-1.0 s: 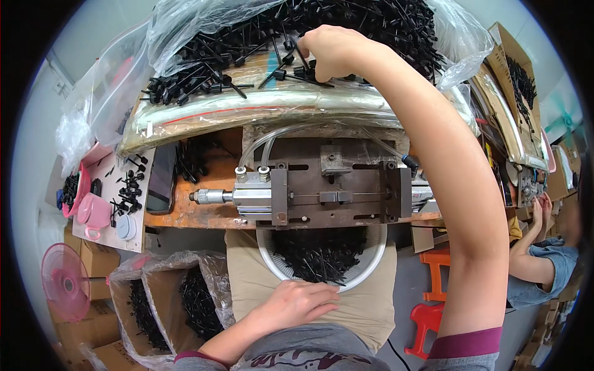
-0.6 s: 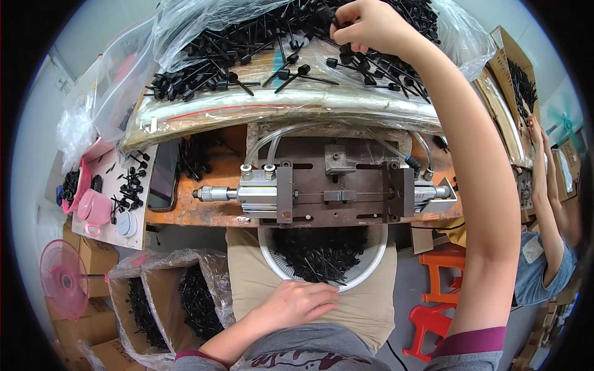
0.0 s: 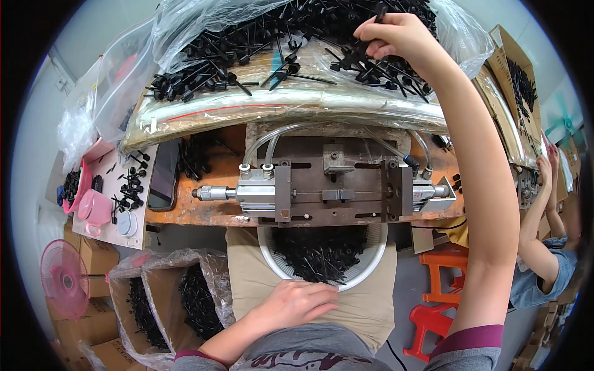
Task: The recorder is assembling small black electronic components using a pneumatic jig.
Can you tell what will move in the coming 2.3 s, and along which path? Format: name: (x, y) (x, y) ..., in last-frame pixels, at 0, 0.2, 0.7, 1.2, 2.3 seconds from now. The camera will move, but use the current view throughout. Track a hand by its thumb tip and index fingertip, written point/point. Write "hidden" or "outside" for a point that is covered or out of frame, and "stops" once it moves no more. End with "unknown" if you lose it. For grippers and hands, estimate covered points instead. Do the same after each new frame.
bunch of black stemmed components: (369, 32) (374, 29) (372, 27) (376, 148) (369, 207)
left hand: (334, 307)/(332, 298) (335, 305)/(334, 296) (341, 298)/(347, 282) (318, 255)/(317, 225) (340, 288)/(341, 263)
right hand: (362, 32)/(360, 34) (377, 20)/(369, 20) (378, 16)/(374, 18) (373, 124)/(371, 127) (363, 238)/(365, 228)

